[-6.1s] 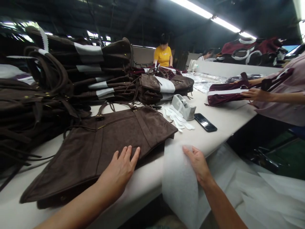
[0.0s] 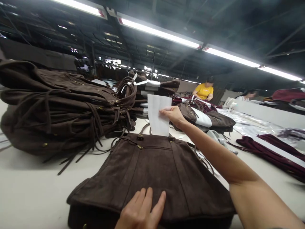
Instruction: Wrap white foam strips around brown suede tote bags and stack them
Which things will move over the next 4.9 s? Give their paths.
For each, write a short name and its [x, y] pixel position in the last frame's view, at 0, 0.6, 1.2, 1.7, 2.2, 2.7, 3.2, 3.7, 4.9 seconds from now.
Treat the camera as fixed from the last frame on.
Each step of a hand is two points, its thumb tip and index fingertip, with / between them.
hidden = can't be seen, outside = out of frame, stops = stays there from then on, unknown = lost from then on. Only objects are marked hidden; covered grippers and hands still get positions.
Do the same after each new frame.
white foam strip: [159, 115] [152, 137] [161, 158] [159, 161] [159, 161] [165, 156] [160, 156] [159, 160] [162, 160]
brown suede tote bag: [150, 178] [156, 182] [165, 171] [165, 171] [158, 169] [158, 164] [154, 168] stops
left hand: [151, 204]/[164, 192] [173, 210]/[181, 196] [152, 211]/[169, 199] [158, 136]/[153, 137] [156, 135]/[152, 137] [153, 131]/[150, 133] [147, 133]/[144, 135] [149, 134]/[145, 135] [154, 144]/[155, 144]
right hand: [160, 116]/[160, 119] [151, 147]/[149, 151] [167, 179]/[161, 176] [167, 182]/[162, 178] [170, 138]/[169, 139] [161, 130]/[163, 131] [155, 131]/[158, 129] [158, 135]/[160, 128] [162, 143]/[163, 135]

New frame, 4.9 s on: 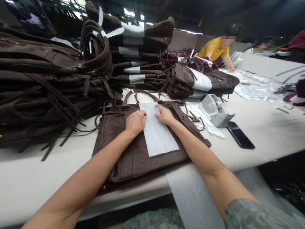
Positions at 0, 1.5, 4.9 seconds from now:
white foam strip: [156, 130] [162, 156] [152, 145]
brown suede tote bag: [148, 141] [138, 142] [138, 142]
left hand: [146, 117]/[147, 116] [144, 181]/[164, 162] unknown
right hand: [155, 115]/[156, 106] [194, 208]/[203, 180] [159, 127]/[163, 135]

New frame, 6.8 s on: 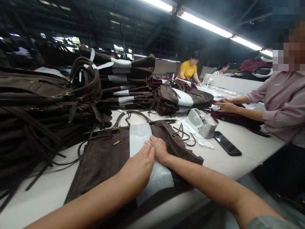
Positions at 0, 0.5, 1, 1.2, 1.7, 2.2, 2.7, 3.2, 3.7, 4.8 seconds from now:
white foam strip: [149, 162] [149, 164] [146, 163] [149, 164] [149, 159] [144, 154] [146, 154] [148, 162] [148, 163] [147, 155]
left hand: [149, 164]/[152, 149] [154, 162]/[148, 147] [154, 161]/[150, 146] [153, 161]/[149, 146] [143, 148]/[141, 137] [140, 135]/[140, 138] [142, 136]/[140, 138] [142, 136]/[141, 138] [141, 135]/[141, 136] [144, 136]/[142, 138]
right hand: [146, 143]/[149, 144] [147, 140]/[150, 144] [152, 138]/[152, 140] [157, 137]/[154, 141] [151, 147]/[150, 150] [148, 155]/[150, 157] [152, 159]/[156, 157] [159, 163]/[155, 149] [154, 164]/[154, 149] [163, 157]/[158, 152]

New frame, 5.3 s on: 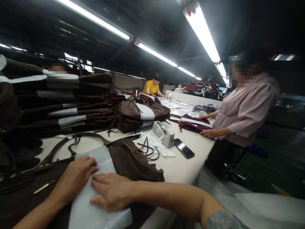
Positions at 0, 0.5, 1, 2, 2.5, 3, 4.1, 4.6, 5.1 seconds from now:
white foam strip: [99, 190] [96, 179] [101, 193] [102, 191] [102, 191] [104, 199] [105, 201] [107, 199] [106, 201]
piece of clear tape: hidden hidden hidden [170, 130] [174, 138] [147, 150] [99, 169] stops
left hand: [95, 166]/[94, 169] [91, 199]/[98, 180] [99, 203]/[104, 183] [102, 199]/[99, 179] [102, 201]/[99, 180] [105, 195]/[101, 179] [104, 196]/[98, 179] [103, 197]/[98, 182] [104, 198]/[100, 181]
right hand: [86, 205]/[89, 184] [90, 205]/[90, 183] [133, 169]/[130, 170] [168, 128]/[170, 130] [174, 137]/[175, 141] [146, 148]/[148, 150] [96, 171]/[101, 172] [96, 178]/[107, 178] [104, 179]/[96, 177]

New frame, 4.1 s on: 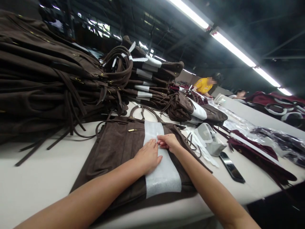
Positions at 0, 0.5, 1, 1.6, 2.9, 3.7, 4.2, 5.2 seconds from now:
white foam strip: [161, 160] [161, 160] [160, 161] [159, 160] [156, 153] [159, 161] stops
piece of clear tape: hidden hidden hidden hidden [227, 144] [190, 139] [153, 136] [152, 141]
left hand: [162, 156]/[157, 143] [162, 157]/[157, 145] [161, 158]/[158, 145] [160, 155]/[157, 148] [156, 153]/[155, 146] [160, 155]/[158, 149] [157, 158]/[156, 149] [156, 158]/[154, 154]
right hand: [156, 136]/[159, 139] [155, 142]/[162, 146] [162, 146]/[157, 140] [171, 130]/[170, 122] [228, 142]/[229, 147] [193, 138]/[191, 141] [151, 132]/[154, 133] [151, 145]/[158, 144]

